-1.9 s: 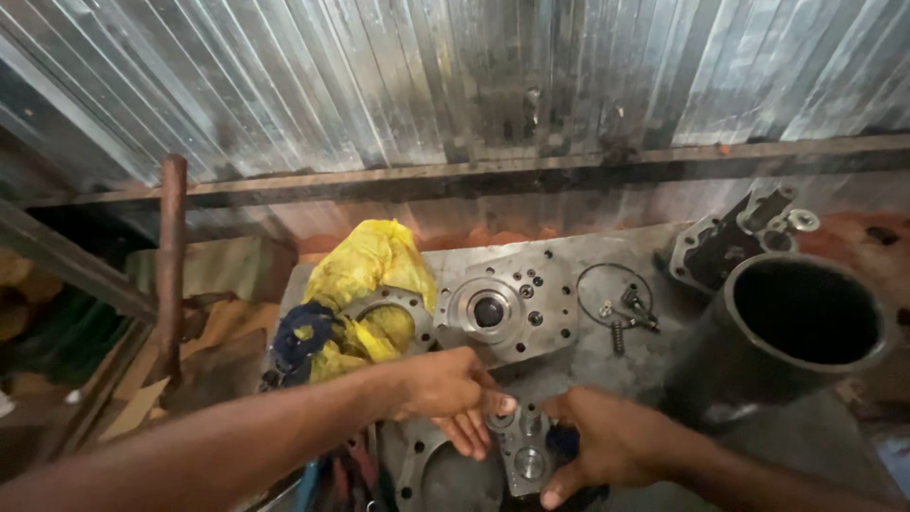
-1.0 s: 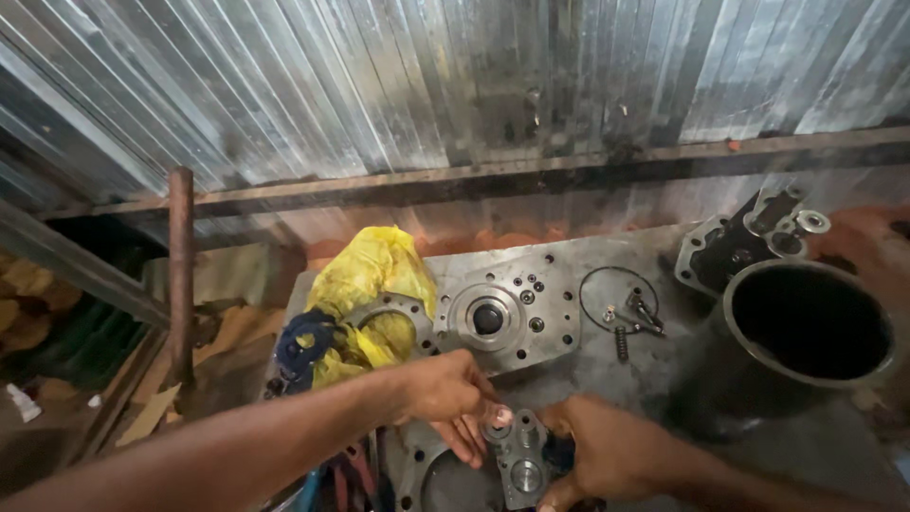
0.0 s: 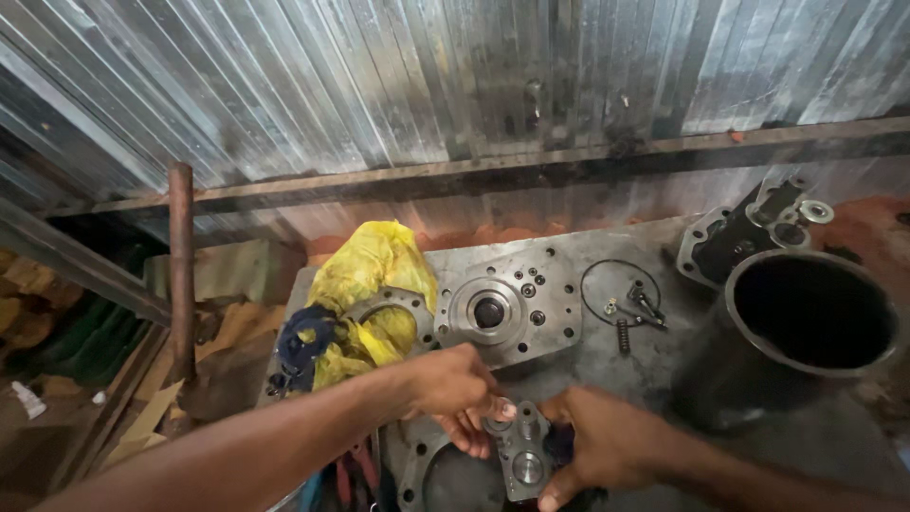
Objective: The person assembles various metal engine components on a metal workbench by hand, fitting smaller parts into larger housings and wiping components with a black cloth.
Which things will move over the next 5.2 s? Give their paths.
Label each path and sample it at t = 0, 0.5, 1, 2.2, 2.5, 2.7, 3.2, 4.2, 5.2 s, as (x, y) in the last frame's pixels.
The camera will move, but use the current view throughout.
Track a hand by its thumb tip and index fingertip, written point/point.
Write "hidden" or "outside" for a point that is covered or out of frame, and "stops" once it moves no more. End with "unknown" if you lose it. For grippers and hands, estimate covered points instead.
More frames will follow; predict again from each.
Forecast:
dark metal engine housing with ring flange: (520, 462) (526, 472) (527, 473) (523, 445) (522, 446) (522, 447) (520, 445) (521, 443) (516, 463)
left hand: (509, 410)/(499, 417) (516, 412)/(505, 424) (516, 410)/(506, 421) (500, 398)/(508, 408) (500, 397)/(511, 407) (500, 397)/(512, 408) (496, 393)/(506, 406) (498, 397)/(509, 407) (488, 420)/(503, 409)
right hand: (552, 510)/(534, 444) outside/(541, 457) outside/(551, 460) (558, 472)/(557, 414) (554, 474)/(559, 411) (554, 476)/(558, 411) (550, 478)/(555, 413) (545, 460)/(552, 417) (549, 496)/(555, 411)

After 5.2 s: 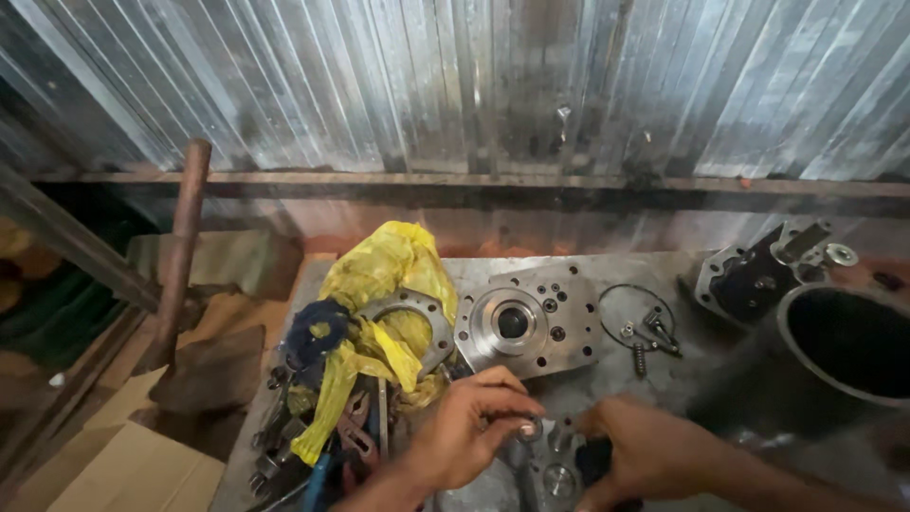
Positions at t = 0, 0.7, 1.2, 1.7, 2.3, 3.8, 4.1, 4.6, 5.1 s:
dark metal engine housing with ring flange: (552, 476) (555, 486) (555, 480) (556, 480) (557, 479) (556, 498) stops
black cloth: (593, 459) (600, 465) (599, 463) (600, 464) (601, 465) (630, 510) (601, 475) (625, 510) outside
left hand: (527, 430)/(543, 420) (548, 433)/(539, 417) (544, 439)/(549, 414) (536, 444)/(551, 416) (553, 437)/(546, 412) (530, 417)/(524, 396) (535, 424)/(532, 407) (540, 440)/(536, 425) (535, 445)/(530, 431)
right hand: outside/(584, 429) outside/(577, 458) outside/(583, 430) outside/(588, 448) outside/(583, 444) (674, 495)/(658, 481) (604, 457)/(586, 433) (650, 510)/(587, 444) outside/(588, 458)

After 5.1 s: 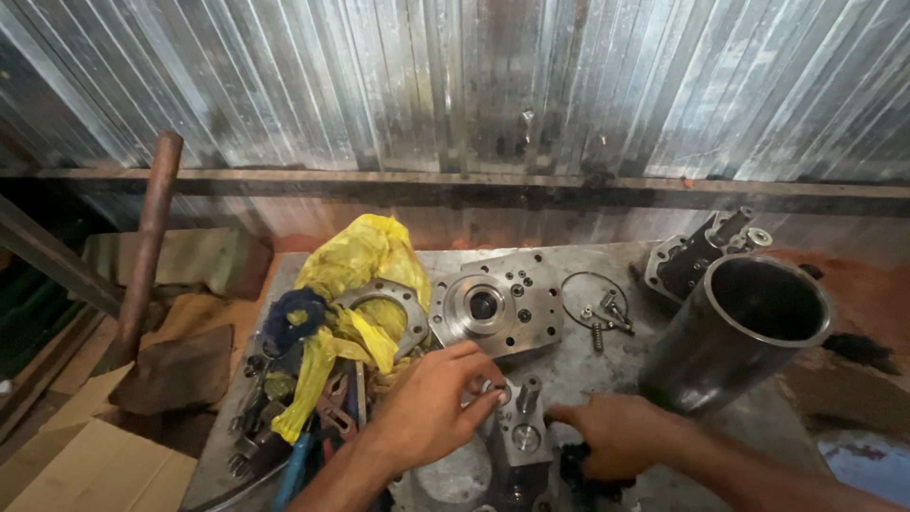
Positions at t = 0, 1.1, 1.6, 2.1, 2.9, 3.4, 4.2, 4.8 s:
black cloth: (580, 468) (581, 469) (601, 357) (485, 391) (477, 375) (429, 345) (466, 399) (463, 406)
left hand: (497, 401)/(492, 390) (492, 399)/(488, 387) (488, 373)/(482, 360) (475, 392)/(477, 364) (479, 380)/(461, 359) (425, 331)/(415, 317) (451, 420)/(461, 407) (454, 410)/(454, 391)
right hand: (588, 467)/(547, 423) (588, 470)/(554, 433) (601, 375)/(588, 341) (576, 379)/(529, 329) (549, 416)/(508, 368) (559, 415)/(516, 364) (539, 432)/(499, 358) (509, 414)/(491, 380)

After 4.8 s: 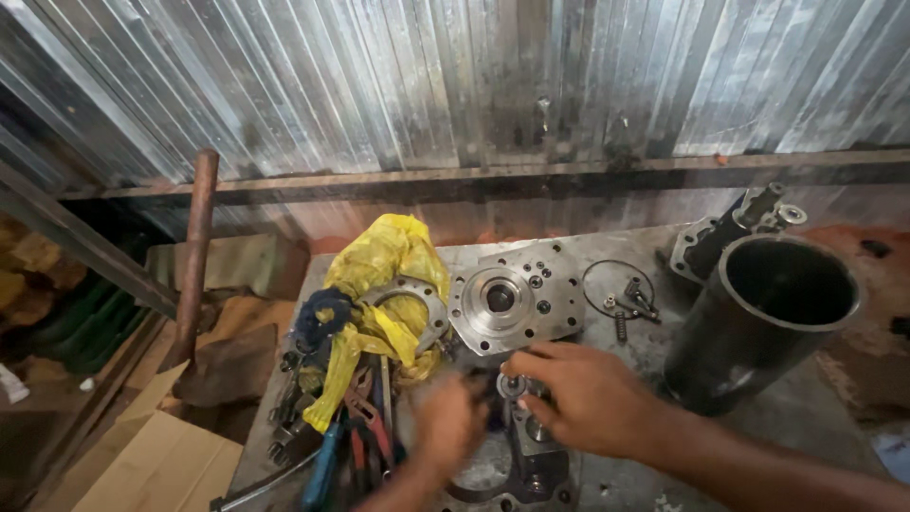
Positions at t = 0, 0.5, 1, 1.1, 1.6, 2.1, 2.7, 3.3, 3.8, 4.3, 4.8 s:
dark metal engine housing with ring flange: (532, 444) (524, 441) (524, 445) (524, 446) (551, 453) (581, 471) stops
black cloth: (486, 398) (489, 408) (514, 496) (524, 492) (428, 369) (481, 490) (555, 470) (667, 440) (539, 389) (626, 444) (661, 393)
left hand: (477, 401)/(477, 383) (487, 418)/(478, 404) (523, 510)/(526, 501) (507, 511)/(513, 503) (422, 408)/(419, 386) (472, 480)/(476, 468) (517, 381)/(507, 340) (621, 445)/(548, 378) (485, 366)/(530, 348) (577, 408)/(528, 356) (635, 491)/(526, 395)
right hand: (524, 405)/(505, 371) (519, 399)/(512, 370) (516, 402)/(512, 377) (519, 404)/(510, 374) (534, 406)/(516, 372) (543, 394)/(517, 354) outside (697, 454)/(666, 439) (595, 439)/(538, 382) (640, 453)/(621, 435) (670, 419)/(658, 391)

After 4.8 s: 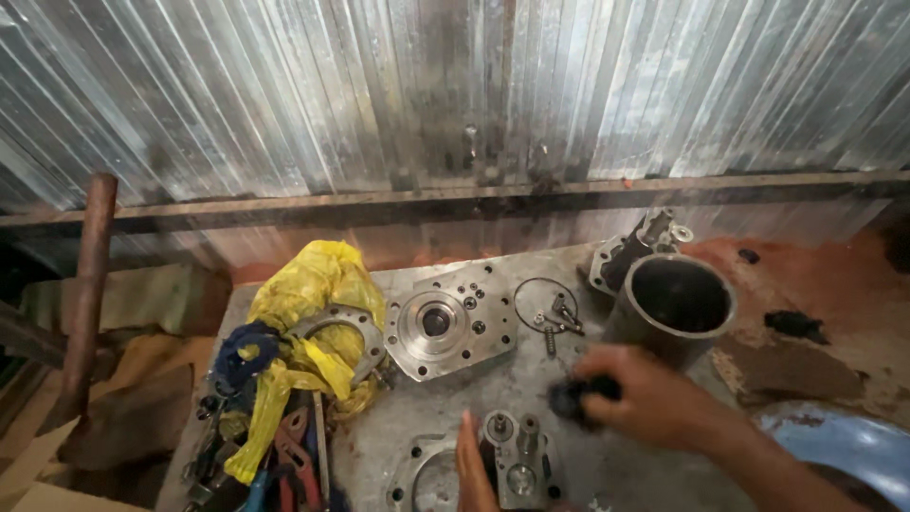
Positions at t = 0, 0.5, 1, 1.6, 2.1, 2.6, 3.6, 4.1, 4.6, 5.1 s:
dark metal engine housing with ring flange: (516, 476) (491, 484) (504, 477) (502, 450) (489, 451) (466, 500) (466, 500) (466, 500) (466, 500) (447, 398)
black cloth: (580, 398) (507, 413) (508, 400) (479, 343) (511, 354) (489, 317) (523, 394) (598, 367) (471, 363) (449, 398)
left hand: (563, 495)/(459, 414) (506, 486)/(460, 442) (486, 510)/(472, 509) outside outside/(480, 502) (455, 428)/(437, 381) (379, 499)/(401, 419) (459, 412)/(454, 359) (462, 362)/(461, 318) (444, 431)/(437, 394)
right hand: (589, 422)/(578, 397) (498, 448)/(517, 416) (495, 405)/(517, 404) (462, 352)/(480, 363) (506, 337)/(520, 354) (506, 352)/(492, 335) (529, 390)/(515, 375) (625, 343)/(600, 331) (549, 398)/(521, 338) (513, 393)/(505, 364)

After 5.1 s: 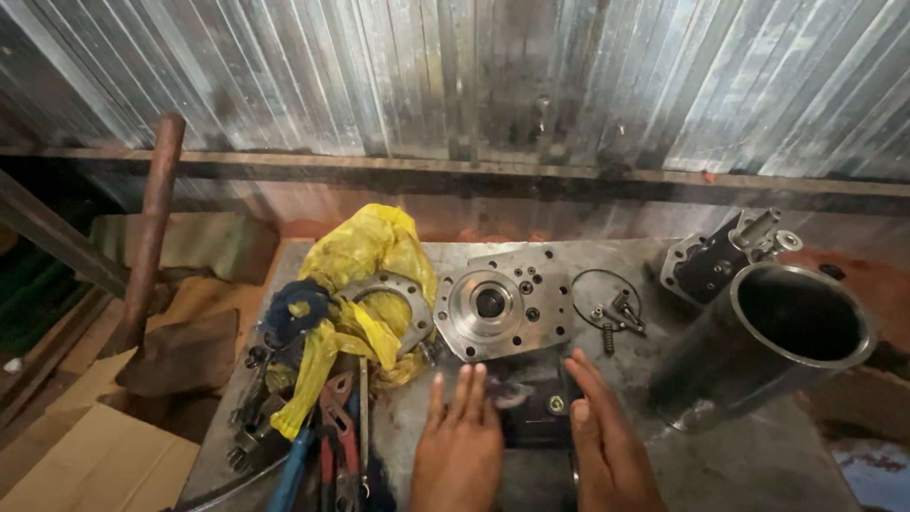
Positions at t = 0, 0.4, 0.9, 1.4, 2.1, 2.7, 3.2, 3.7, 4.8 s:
dark metal engine housing with ring flange: (537, 408) (547, 403) (528, 398) (537, 406) (549, 414) (524, 413) (525, 416) (541, 414) (497, 403)
black cloth: (500, 390) (466, 403) (499, 449) (515, 452) (507, 386) (474, 447) (437, 353) (511, 395) (547, 394)
left hand: (493, 424)/(488, 383) (506, 418)/(512, 363) (517, 451)/(517, 429) (513, 473)/(507, 459) (502, 422)/(516, 382) (459, 432)/(467, 408) (436, 365)/(433, 343) (506, 440)/(520, 407) (544, 444)/(544, 410)
right hand: (582, 399)/(571, 364) (573, 404)/(564, 368) (571, 403)/(562, 369) (584, 401)/(568, 371) (599, 400)/(576, 380) (583, 401)/(566, 386) (581, 405)/(568, 392) (585, 404)/(567, 390) (617, 418)/(588, 379)

